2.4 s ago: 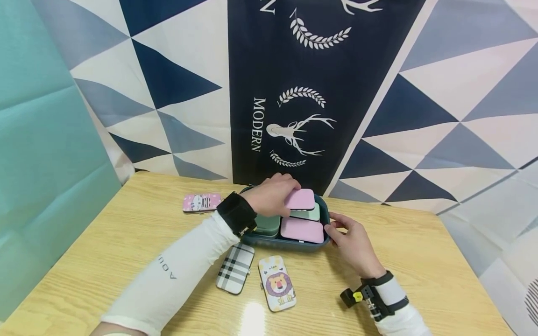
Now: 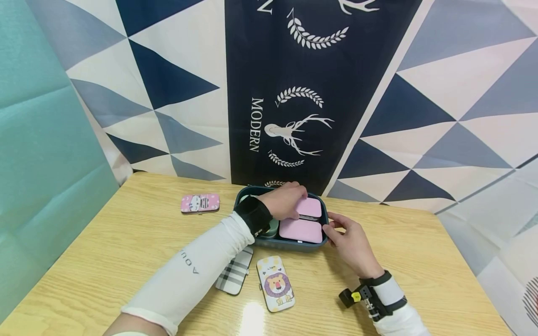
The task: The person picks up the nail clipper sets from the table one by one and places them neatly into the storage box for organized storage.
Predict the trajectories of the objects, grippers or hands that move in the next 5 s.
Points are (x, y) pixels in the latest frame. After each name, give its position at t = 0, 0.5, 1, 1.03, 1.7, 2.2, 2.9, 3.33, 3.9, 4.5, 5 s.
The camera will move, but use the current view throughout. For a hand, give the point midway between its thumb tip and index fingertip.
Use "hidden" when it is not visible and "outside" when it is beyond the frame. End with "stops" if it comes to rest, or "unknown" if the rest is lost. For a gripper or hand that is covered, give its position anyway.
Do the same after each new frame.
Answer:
left hand: (311, 208) (299, 206) (298, 203) (298, 203) (288, 212) (266, 232) (250, 253) (249, 262) (250, 263) (241, 267) (233, 270)

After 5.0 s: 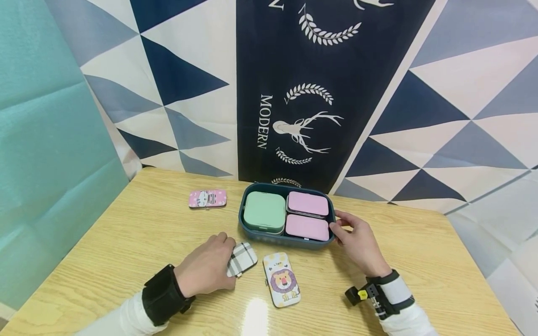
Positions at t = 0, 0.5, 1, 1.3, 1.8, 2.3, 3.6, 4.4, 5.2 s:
plaid nail clipper case: (237, 261) (232, 261) (234, 256) (237, 250) (250, 237) (269, 224) (303, 217) (309, 224) (311, 226)
left hand: (240, 266) (235, 265) (239, 259) (241, 253) (255, 238) (274, 225) (308, 219) (316, 224) (317, 226)

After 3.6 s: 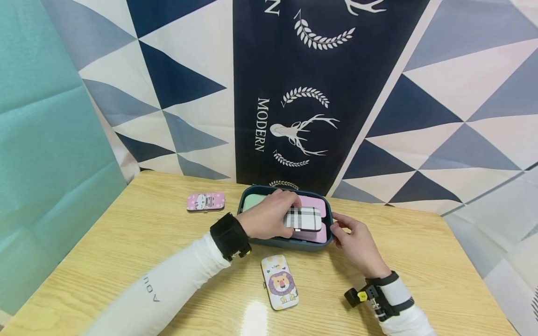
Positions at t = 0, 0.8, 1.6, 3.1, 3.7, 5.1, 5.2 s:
plaid nail clipper case: (300, 218) (307, 226) stops
left hand: (305, 221) (313, 226) (315, 228) (314, 229) (300, 208) (243, 185) (240, 185)

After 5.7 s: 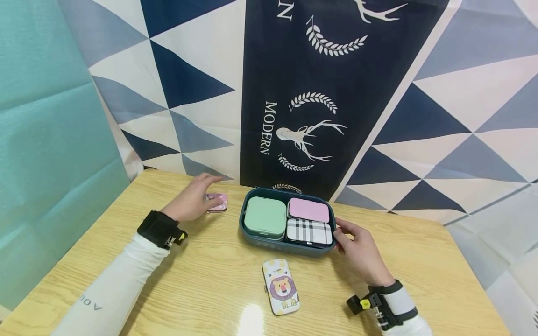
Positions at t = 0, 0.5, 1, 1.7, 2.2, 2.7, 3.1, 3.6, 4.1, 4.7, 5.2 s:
pink cartoon cat nail clipper case: (212, 202) (212, 202) (209, 201) (209, 202) (209, 200) (210, 198) (212, 194) (221, 190) (235, 190) (249, 190) (260, 194)
left hand: (231, 190) (222, 197) (219, 201) (218, 202) (218, 202) (219, 198) (221, 194) (229, 191) (243, 191) (258, 190) (269, 195)

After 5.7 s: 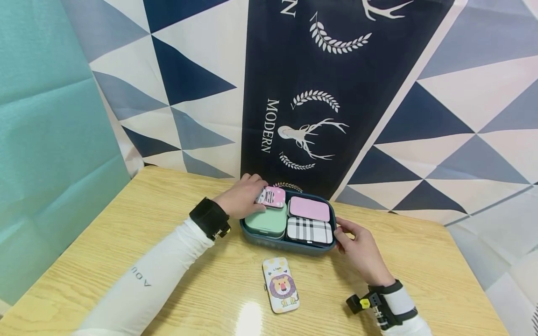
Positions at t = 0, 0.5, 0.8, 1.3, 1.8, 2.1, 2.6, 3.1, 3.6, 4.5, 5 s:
left hand: (276, 197) (279, 200) (280, 200) (281, 201) (280, 199) (277, 198) (274, 198) (271, 205) (271, 220) (286, 267) (292, 280)

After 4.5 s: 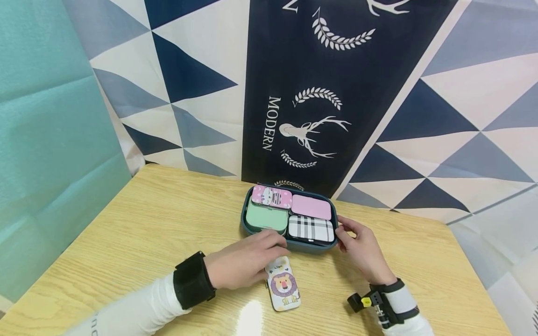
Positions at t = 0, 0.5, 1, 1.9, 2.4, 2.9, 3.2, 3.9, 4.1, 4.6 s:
white lion nail clipper case: (282, 283) (282, 283) (282, 283) (278, 288) (272, 291) (270, 289) (269, 281) (263, 248) (262, 240) (266, 222)
left hand: (288, 266) (293, 279) (292, 280) (284, 285) (276, 285) (273, 283) (272, 277) (265, 248) (265, 241) (267, 223)

